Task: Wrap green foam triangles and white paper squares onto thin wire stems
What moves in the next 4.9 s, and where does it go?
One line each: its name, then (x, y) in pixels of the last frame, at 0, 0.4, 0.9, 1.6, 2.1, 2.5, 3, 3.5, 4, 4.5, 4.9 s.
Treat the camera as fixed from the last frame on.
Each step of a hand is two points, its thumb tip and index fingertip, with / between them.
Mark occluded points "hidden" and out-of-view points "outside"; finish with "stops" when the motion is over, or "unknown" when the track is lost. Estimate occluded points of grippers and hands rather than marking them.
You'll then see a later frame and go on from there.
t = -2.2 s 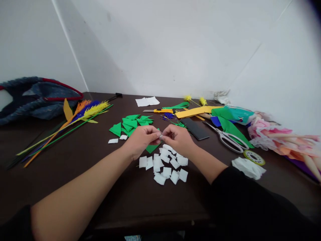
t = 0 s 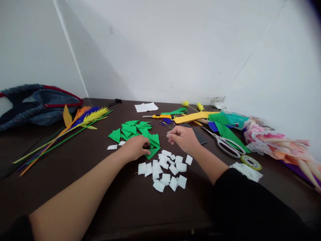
small white paper square: (168, 135) (166, 135) (160, 139) (159, 141) (158, 136) (158, 136) (154, 136) (154, 135) (154, 136) (156, 136) (159, 136)
green triangle: (152, 153) (152, 153) (156, 134) (156, 133) (154, 129) (157, 128) (154, 128) (152, 127) (151, 128) (151, 126) (152, 132)
crumpled white tissue: (247, 171) (247, 171) (247, 171) (247, 171) (247, 171) (247, 171) (247, 171) (235, 169) (242, 171) stops
left hand: (149, 151)/(149, 148) (150, 154)/(148, 153) (155, 136)/(152, 137) (160, 141)/(154, 138) (157, 135)/(150, 134) (158, 135)/(151, 134) (155, 135)/(149, 132) (153, 134)/(148, 131) (154, 135)/(148, 133) (155, 135)/(150, 134) (159, 138)/(157, 137)
right hand: (168, 136)/(170, 138) (168, 135)/(169, 137) (161, 141)/(160, 140) (161, 142)/(161, 139) (160, 140)/(160, 138) (163, 137)/(162, 135) (202, 137)/(198, 136) (234, 167)/(235, 172) (179, 144)/(173, 143) (159, 140)/(159, 137) (159, 140)/(161, 138)

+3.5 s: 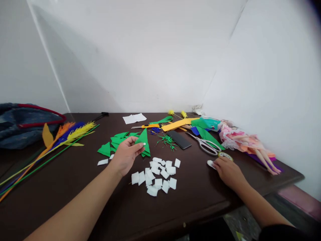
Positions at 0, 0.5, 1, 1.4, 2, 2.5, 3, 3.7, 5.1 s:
green triangle: (143, 138) (144, 139) (144, 139) (144, 143) (146, 145) (146, 146) (145, 148) (147, 147) (149, 151)
left hand: (144, 143)/(139, 141) (145, 145)/(139, 143) (146, 144)/(141, 144) (149, 146)/(147, 146) (148, 147)/(147, 150) (148, 149)/(148, 152) (149, 148)/(149, 152) (148, 149)/(150, 151) (149, 149)/(150, 156)
right hand: (214, 163)/(215, 167) (167, 149)/(162, 149) (149, 148)/(149, 146) (149, 148)/(151, 146) (151, 146)/(149, 148) (151, 150)/(153, 148) (150, 152)/(153, 149) (152, 149)/(150, 148) (153, 151)/(148, 154)

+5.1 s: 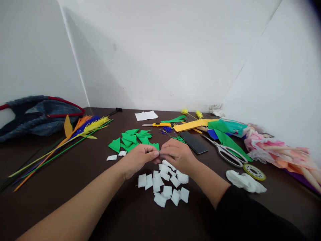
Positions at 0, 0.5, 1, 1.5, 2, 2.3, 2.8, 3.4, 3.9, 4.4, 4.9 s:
left hand: (159, 151)/(160, 159) (157, 152)/(158, 153) (157, 155)/(156, 157) (157, 154)/(159, 157) (159, 154)/(160, 157) (156, 155)/(156, 157) (158, 154)/(159, 160) (156, 152)/(156, 156) (162, 150)/(160, 157) (161, 152)/(159, 156) (158, 152)/(154, 156)
right hand: (163, 154)/(157, 156) (162, 152)/(160, 151) (161, 154)/(159, 153) (161, 154)/(157, 157) (162, 154)/(158, 155) (161, 154)/(158, 154) (162, 154)/(159, 155) (164, 148)/(163, 146) (161, 152)/(159, 147) (161, 146)/(164, 150) (160, 147)/(160, 150)

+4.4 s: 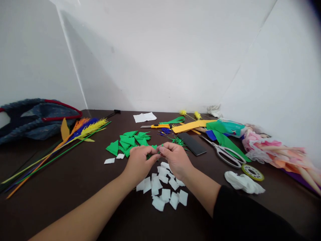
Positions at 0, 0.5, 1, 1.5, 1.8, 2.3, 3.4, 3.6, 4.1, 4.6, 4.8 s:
green triangle: (158, 152) (156, 153) (153, 159) (153, 160) (157, 153) (155, 152) (156, 154) (157, 155) stops
right hand: (159, 149)/(162, 152) (158, 150)/(158, 152) (160, 151)/(161, 151) (158, 152)/(157, 151) (159, 150)/(159, 151) (156, 152)/(155, 151) (160, 150)/(158, 153) (160, 150)/(161, 154) (161, 148)/(168, 155) (161, 149)/(158, 150) (159, 150)/(160, 153)

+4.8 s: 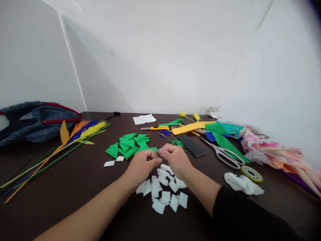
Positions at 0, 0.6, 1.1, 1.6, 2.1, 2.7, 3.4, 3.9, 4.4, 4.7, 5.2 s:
crumpled white tissue: (244, 184) (244, 184) (244, 184) (244, 184) (244, 184) (244, 184) (244, 184) (244, 184) (244, 184) (244, 184) (233, 180)
right hand: (159, 152)/(159, 155) (160, 154)/(163, 157) (166, 144)/(165, 153) (159, 152)/(164, 156) (161, 152)/(159, 154) (159, 149)/(171, 157) (167, 147)/(161, 148) (164, 146)/(172, 153) (166, 142)/(173, 152) (205, 150)/(202, 152) (237, 183)/(241, 190)

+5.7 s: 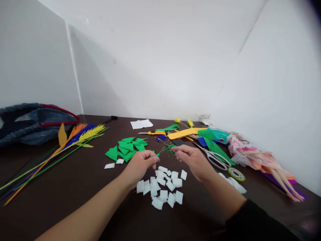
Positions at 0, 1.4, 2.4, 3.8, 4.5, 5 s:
green triangle: (159, 154) (162, 156) (165, 155) (157, 152) (161, 157) (163, 157)
left hand: (159, 157)/(156, 165) (162, 159)/(160, 168) (163, 162)/(162, 161) (157, 155)/(155, 164) (161, 159)/(158, 167) (161, 160)/(159, 167)
right hand: (178, 153)/(172, 151) (162, 148)/(168, 152) (164, 145)/(173, 151) (165, 146)/(162, 143) (161, 149)/(164, 153) (162, 149)/(172, 156)

